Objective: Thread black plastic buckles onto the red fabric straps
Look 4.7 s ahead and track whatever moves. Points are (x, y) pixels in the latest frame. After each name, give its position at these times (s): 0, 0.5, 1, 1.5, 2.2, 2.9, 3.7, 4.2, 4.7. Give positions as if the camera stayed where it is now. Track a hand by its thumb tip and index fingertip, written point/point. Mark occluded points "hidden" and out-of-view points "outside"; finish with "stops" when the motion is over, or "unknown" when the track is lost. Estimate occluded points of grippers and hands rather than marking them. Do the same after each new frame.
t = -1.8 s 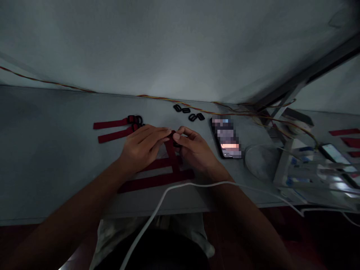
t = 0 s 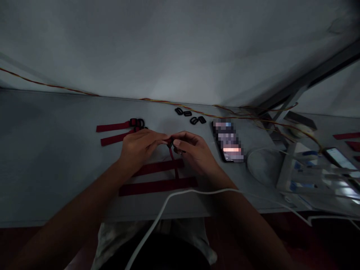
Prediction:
red fabric strap: (172, 155) (178, 153) (181, 153) (175, 139) (173, 139) (177, 133) (198, 125) (152, 168) (158, 167)
red fabric strap: (115, 139) (115, 139) (115, 139) (115, 139) (115, 139) (115, 139) (115, 139) (115, 139) (129, 135)
black plastic buckle: (176, 149) (178, 142) (179, 135) (180, 129) (196, 123) hidden hidden (205, 128) (205, 128)
black plastic buckle: (170, 141) (170, 151) (174, 146) (169, 142) (159, 131) (162, 138) (191, 122) (187, 120) (187, 120)
small dark pointed tool: hidden hidden hidden hidden hidden hidden hidden (189, 153) (182, 147)
left hand: (166, 140)/(170, 138) (173, 154)/(169, 159) (175, 150)/(171, 149) (170, 148)/(165, 146) (165, 130)/(157, 126) (171, 142)/(171, 136) (196, 117)/(195, 131) (133, 165)/(132, 171) (131, 140)/(137, 127)
right hand: (171, 140)/(172, 139) (170, 149)/(175, 147) (177, 131)/(176, 132) (176, 133)/(177, 134) (185, 129)/(189, 118) (195, 125)/(189, 121) (218, 117)/(215, 111) (183, 156)/(170, 159) (176, 147)/(165, 147)

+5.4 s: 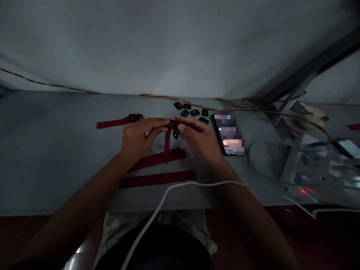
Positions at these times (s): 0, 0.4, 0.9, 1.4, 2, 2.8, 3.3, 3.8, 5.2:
red fabric strap: (167, 141) (167, 151) (174, 153) (166, 154) (171, 154) (178, 156) (182, 147) (181, 147) (168, 142)
black plastic buckle: (176, 133) (172, 143) (177, 148) (173, 143) hidden hidden hidden hidden (171, 130)
black plastic buckle: (173, 124) (170, 135) (171, 141) (171, 134) (171, 136) (172, 146) (170, 142) (169, 139) (164, 130)
left hand: (169, 127)/(171, 124) (169, 131)/(167, 137) (175, 142)/(164, 138) (166, 137)/(168, 136) (168, 133)/(173, 130) (171, 145)/(172, 148) (175, 159)/(166, 147) (173, 154)/(168, 144) (163, 130)/(164, 121)
right hand: (177, 126)/(175, 119) (172, 136)/(169, 129) (170, 139)/(167, 134) (171, 133)/(170, 132) (173, 136)/(172, 127) (174, 151)/(174, 135) (171, 140)/(169, 133) (170, 136)/(167, 130) (171, 138)/(167, 125)

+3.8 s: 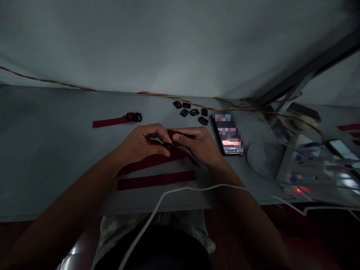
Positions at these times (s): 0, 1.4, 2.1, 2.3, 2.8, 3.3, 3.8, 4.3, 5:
red fabric strap: (183, 149) (169, 142) (174, 131) (173, 133) (161, 139) (172, 142) (225, 103) (212, 115) (146, 148)
black plastic buckle: hidden (173, 131) (184, 120) (190, 118) (195, 118) (201, 117) hidden hidden hidden
black plastic buckle: (170, 140) (165, 130) (167, 136) (164, 136) (159, 125) (165, 134) (154, 130) (194, 113) hidden
left hand: (173, 156)/(169, 144) (164, 130)/(164, 121) (170, 142)/(170, 129) (167, 140)/(166, 134) (161, 127)/(161, 121) (167, 133)/(163, 127) (166, 133)/(166, 131) (200, 123)/(192, 97) (138, 148)/(130, 155)
right hand: (171, 137)/(168, 130) (171, 138)/(168, 125) (187, 124)/(185, 122) (192, 121)/(194, 120) (197, 114)/(203, 110) (168, 135)/(162, 134) (244, 103)/(238, 102) (229, 106)/(221, 99) (177, 138)/(167, 135)

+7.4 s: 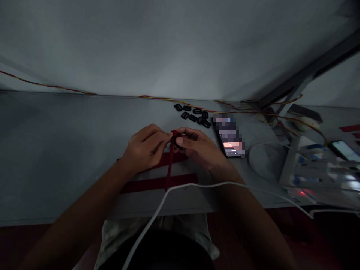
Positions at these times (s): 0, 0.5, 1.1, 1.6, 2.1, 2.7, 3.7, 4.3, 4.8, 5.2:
red fabric strap: (170, 159) (171, 151) (180, 154) (178, 156) (179, 159) (186, 154) (185, 153) (170, 153) (172, 153) (181, 150)
black plastic buckle: (176, 147) hidden hidden (184, 140) hidden hidden hidden hidden hidden hidden
left hand: (166, 139)/(172, 141) (166, 140)/(175, 125) (170, 135)/(171, 131) (168, 134)/(172, 133) (171, 140)/(170, 144) (174, 146)/(171, 140) (175, 151)/(173, 144) (174, 137)/(166, 137) (171, 133)/(167, 131) (171, 142)/(163, 139)
right hand: (175, 140)/(173, 134) (177, 134)/(176, 127) (177, 132)/(180, 130) (179, 132)/(181, 129) (176, 138)/(182, 130) (173, 134)/(174, 134) (173, 136)/(171, 136) (172, 136)/(170, 130) (173, 137)/(171, 135) (176, 137)/(169, 135)

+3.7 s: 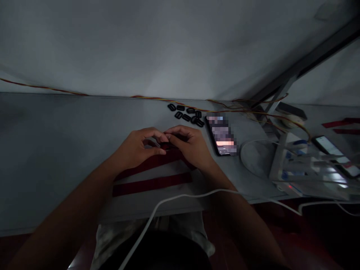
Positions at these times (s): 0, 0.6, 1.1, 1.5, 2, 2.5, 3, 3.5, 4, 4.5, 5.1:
red fabric strap: (178, 152) (163, 154) (164, 154) (173, 150) (174, 156) (158, 150) (162, 145) (158, 147) (158, 150) (155, 148) (196, 111)
black plastic buckle: hidden hidden hidden hidden hidden (179, 120) (183, 120) (182, 118) (188, 124) (186, 121) (186, 121)
black plastic buckle: (166, 144) (162, 136) (163, 136) (164, 138) (162, 140) (157, 140) (160, 144) (156, 142) (155, 141) (156, 136) (145, 130)
left hand: (168, 151)/(166, 144) (166, 137)/(159, 137) (163, 133)/(160, 131) (163, 142)/(156, 139) (163, 147)/(156, 140) (159, 136)/(157, 133) (162, 141)/(163, 136) (157, 140)/(158, 134) (155, 137)/(154, 132) (158, 132)/(158, 126) (158, 134)/(155, 129)
right hand: (166, 136)/(164, 136) (164, 136)/(163, 130) (166, 137)/(164, 135) (168, 137)/(162, 135) (166, 141)/(158, 132) (180, 122)/(180, 123) (184, 120)/(185, 124) (182, 124)/(186, 125) (188, 119)/(193, 119) (161, 141)/(154, 129) (214, 108)/(206, 104)

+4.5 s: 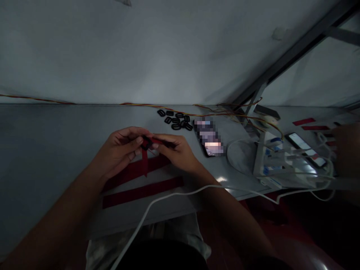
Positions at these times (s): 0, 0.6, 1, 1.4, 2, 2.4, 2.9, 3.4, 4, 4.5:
red fabric strap: (138, 165) (138, 165) (138, 165) (138, 165) (141, 166) (136, 164) (119, 142) (105, 144) (102, 145) (102, 145)
red fabric strap: (145, 154) (181, 118) (190, 115) (130, 141) (142, 167) (137, 166) (122, 144) (103, 149) (100, 150) (100, 150)
red fabric strap: (137, 172) (137, 172) (137, 172) (137, 172) (137, 172) (135, 171) (120, 148) (100, 153) stops
red fabric strap: (143, 191) (143, 191) (143, 191) (143, 191) (143, 191) (142, 182) (122, 154) (95, 160) stops
black plastic buckle: (146, 143) (135, 137) hidden hidden hidden hidden hidden hidden hidden hidden
small dark pointed tool: hidden hidden hidden hidden (165, 147) (169, 145) (165, 146) (168, 139) (163, 136) (158, 141)
left hand: (147, 139)/(148, 133) (149, 140)/(146, 135) (180, 120)/(183, 111) (104, 117)/(126, 138) (145, 172)/(141, 152) (138, 184)/(137, 159) (119, 158)/(121, 137) (146, 142)/(147, 133) stops
right hand: (151, 147)/(144, 136) (198, 114)/(192, 109) (207, 111)/(202, 102) (157, 146)/(149, 137) (156, 147)/(150, 145) (161, 144)/(155, 146) (157, 146)/(152, 147) (160, 137)/(156, 138) (155, 135)/(151, 135) (150, 145)/(145, 138)

